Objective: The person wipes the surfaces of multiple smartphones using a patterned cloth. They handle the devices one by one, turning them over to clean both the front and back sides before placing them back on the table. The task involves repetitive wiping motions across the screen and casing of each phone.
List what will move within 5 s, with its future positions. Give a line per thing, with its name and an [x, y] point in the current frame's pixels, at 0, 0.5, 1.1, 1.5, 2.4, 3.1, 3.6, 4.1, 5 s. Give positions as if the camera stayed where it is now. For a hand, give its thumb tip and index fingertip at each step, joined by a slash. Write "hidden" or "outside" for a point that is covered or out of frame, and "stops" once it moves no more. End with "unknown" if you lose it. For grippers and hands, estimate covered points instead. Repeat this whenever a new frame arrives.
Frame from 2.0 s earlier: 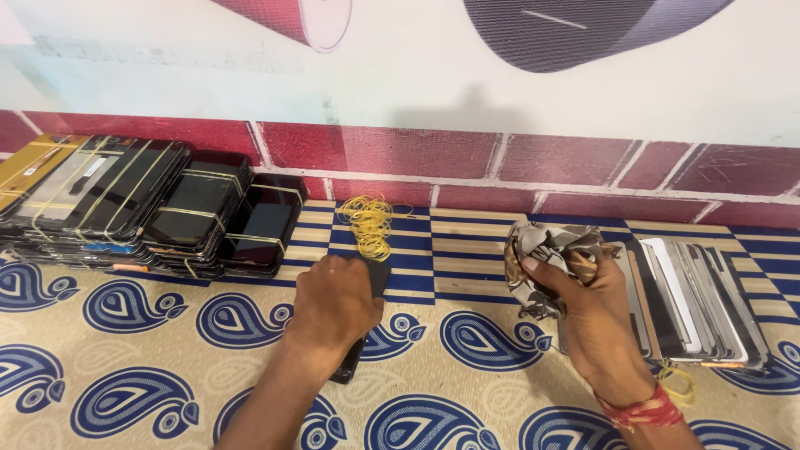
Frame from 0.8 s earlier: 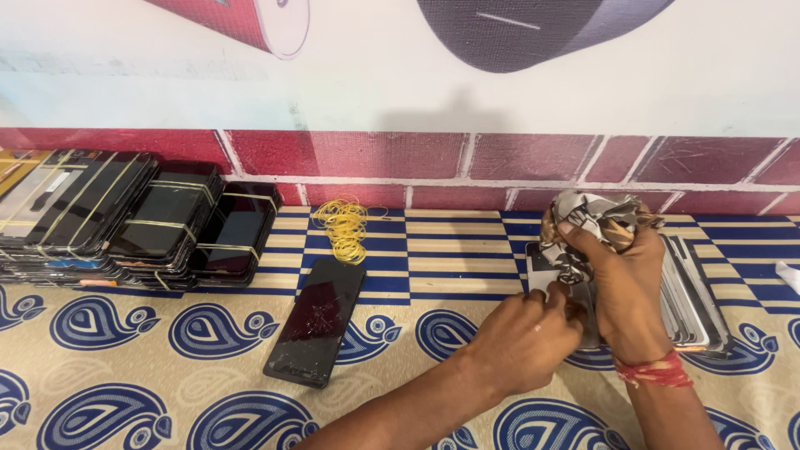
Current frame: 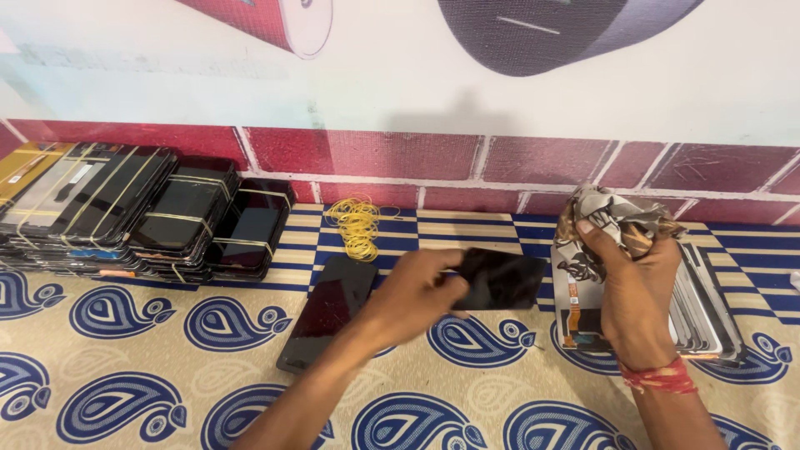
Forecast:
crumpled patterned cloth: [612, 225] [549, 253] [458, 282] [470, 302] [484, 265] [480, 276] [547, 257] [560, 262] [523, 255]
phone screen with silver back: [498, 280] [480, 282] [488, 275] [482, 272] [459, 277] [449, 276] [473, 267] [474, 290] [431, 270]
left hand: [462, 284]/[473, 285] [438, 248]/[456, 260] [433, 250]/[458, 273] [429, 250]/[449, 269] [432, 254]/[454, 267] [435, 260]/[443, 275] [441, 258]/[449, 249] [438, 316]/[452, 236] [438, 265]/[408, 178]
right hand: [585, 229]/[607, 207] [531, 262]/[551, 236] [469, 329]/[448, 272] [490, 341]/[454, 307] [489, 299]/[476, 246] [473, 303]/[469, 258] [525, 284]/[529, 249] [550, 271]/[561, 248] [525, 257]/[520, 240]

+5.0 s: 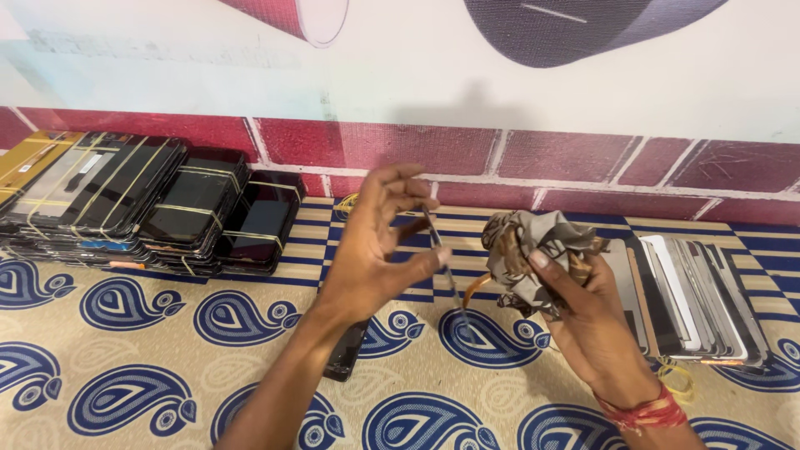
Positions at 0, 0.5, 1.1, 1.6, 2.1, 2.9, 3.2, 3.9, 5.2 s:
crumpled patterned cloth: [538, 254] [534, 261] [525, 268] [512, 281] [570, 248] [611, 241] [638, 228] [609, 236] [555, 244]
phone screen with silver back: [446, 269] [365, 234] [349, 327] [351, 328] [337, 311] stops
phone screen with gray back: [624, 288] [624, 288] [624, 288] [624, 288] [624, 288] [596, 289] [596, 277] [559, 281] [519, 263]
left hand: [450, 262]/[421, 172] [399, 228]/[357, 142] [389, 274]/[358, 205] [389, 275]/[355, 227] [471, 304]/[458, 260] [602, 357]/[583, 324] [582, 340]/[584, 312] [524, 280]/[534, 274] [499, 242]/[522, 229]
right hand: [540, 255]/[534, 238] [522, 260]/[521, 246] [515, 268]/[511, 255] [498, 281]/[496, 263] [551, 249]/[551, 233] [595, 237]/[607, 227] [622, 221]/[631, 212] [600, 227]/[609, 216] [538, 250]/[549, 220]

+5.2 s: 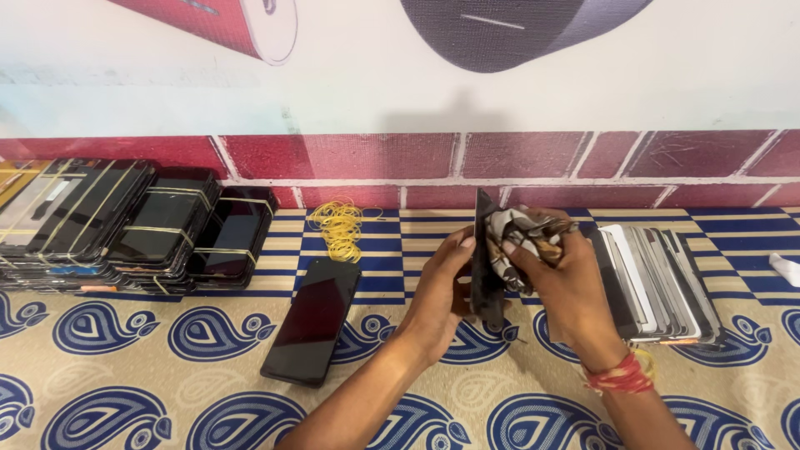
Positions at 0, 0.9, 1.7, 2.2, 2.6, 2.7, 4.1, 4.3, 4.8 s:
crumpled patterned cloth: [525, 240] [453, 291] [456, 299] [554, 223] [568, 237] [569, 238] [517, 250] [485, 278] [465, 294]
phone screen with gray back: [484, 260] [466, 228] [451, 223] [472, 263] [474, 265] [483, 271] [458, 287] [410, 291] [331, 317]
left hand: [469, 241]/[492, 227] [421, 223]/[464, 226] [424, 217]/[463, 223] [465, 235]/[501, 231] [459, 235]/[490, 221] [480, 240]/[493, 221] [473, 295]/[472, 262] [450, 317]/[416, 214] [352, 332]/[333, 250]
right hand: [509, 246]/[518, 216] [459, 328]/[438, 278] [462, 331]/[444, 287] [533, 235]/[559, 206] [570, 221]/[564, 214] [573, 227]/[569, 212] [503, 262]/[512, 226] [469, 283]/[475, 250] [452, 295]/[453, 271]

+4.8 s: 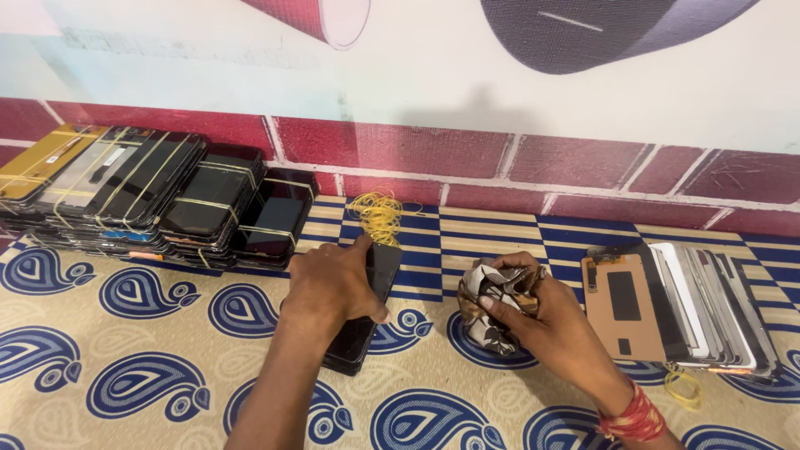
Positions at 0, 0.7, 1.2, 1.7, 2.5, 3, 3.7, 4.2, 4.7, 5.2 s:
crumpled patterned cloth: [498, 297] [537, 270] [595, 250] [604, 247] [610, 240] [527, 270] [555, 264] [513, 301] [478, 306] [527, 286]
phone screen with gray back: [365, 306] [345, 303] stops
phone screen with copper back: [621, 306] [621, 306] [621, 306] [624, 314] [556, 269] [508, 279] [516, 276] [480, 260] [497, 256] [451, 267]
left hand: [378, 323]/[364, 241] [447, 292]/[413, 227] [580, 364]/[560, 309] [608, 362]/[595, 355] [512, 268]/[517, 246] [485, 246]/[512, 263] [466, 229]/[483, 255] [461, 243]/[455, 239] [463, 231]/[469, 257] [429, 201]/[437, 236]
right hand: [484, 298]/[487, 273] [526, 274]/[534, 246] [579, 249]/[598, 244] [584, 246]/[604, 244] [594, 236]/[613, 222] [514, 279]/[531, 240] [550, 282]/[557, 236] [506, 318]/[499, 268] [502, 343]/[461, 294] [509, 298]/[513, 258]

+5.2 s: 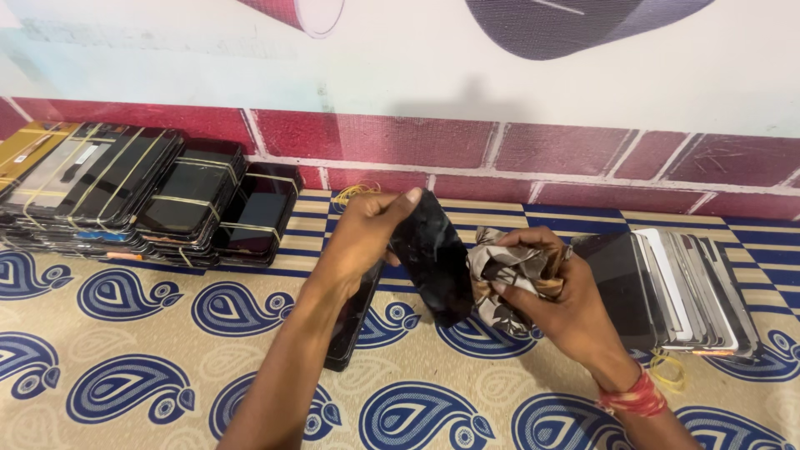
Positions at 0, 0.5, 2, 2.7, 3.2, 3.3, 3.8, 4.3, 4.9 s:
crumpled patterned cloth: [515, 275] [491, 292] [535, 254] [593, 229] [654, 209] [674, 211] [594, 227] [588, 222] [614, 220]
phone screen with copper back: [434, 259] [423, 263] [334, 300] stops
black phone screen with orange flex cable: [620, 288] [620, 288] [620, 288] [607, 305] [600, 280] [588, 272] [539, 243] [536, 248] [537, 232]
left hand: [415, 193]/[425, 228] [447, 226]/[408, 216] [410, 265]/[372, 212] [597, 369]/[583, 322] [569, 344]/[580, 302] [555, 336]/[564, 293] [508, 277]/[521, 253] [511, 273]/[530, 227] [483, 263]/[512, 220]
right hand: [498, 288]/[502, 247] [478, 300]/[477, 259] [520, 263]/[526, 229] [574, 229]/[592, 210] [625, 213]/[666, 181] [647, 205]/[694, 177] [564, 240]/[586, 206] [572, 238]/[590, 198] [603, 224]/[632, 195]

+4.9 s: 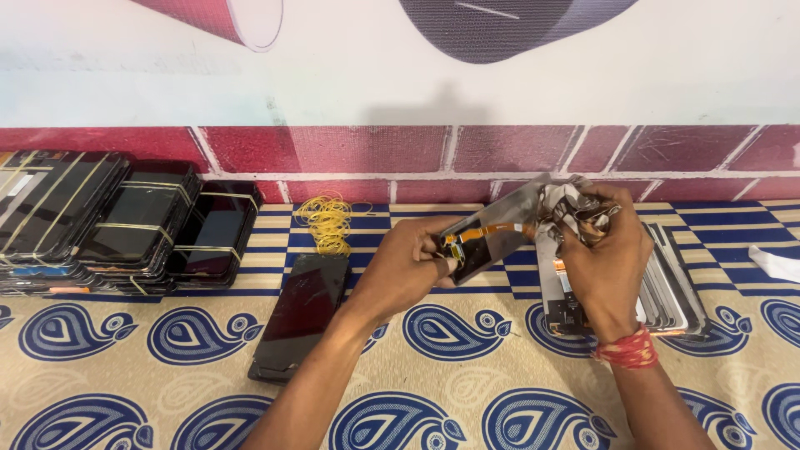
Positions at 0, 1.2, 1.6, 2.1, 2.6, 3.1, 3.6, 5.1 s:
crumpled patterned cloth: [571, 212] [552, 245] [551, 241] [592, 212] [470, 275] [569, 215] [460, 290] [535, 246]
black phone screen with orange flex cable: [494, 231] [517, 203] [489, 218] [471, 208] [466, 213] [499, 263] [479, 223] [457, 255]
left hand: [450, 265]/[476, 220] [452, 228]/[469, 208] [441, 205]/[505, 232] [434, 206]/[487, 218] [426, 212]/[472, 223] [471, 231]/[515, 272] [416, 206]/[481, 236] [481, 296]/[452, 222]
right hand: [562, 218]/[585, 188] [545, 232]/[547, 222] [521, 240]/[525, 198] [563, 211]/[617, 178] [493, 312]/[463, 261] [547, 227]/[566, 184] [474, 336]/[441, 288] [534, 245]/[538, 236]

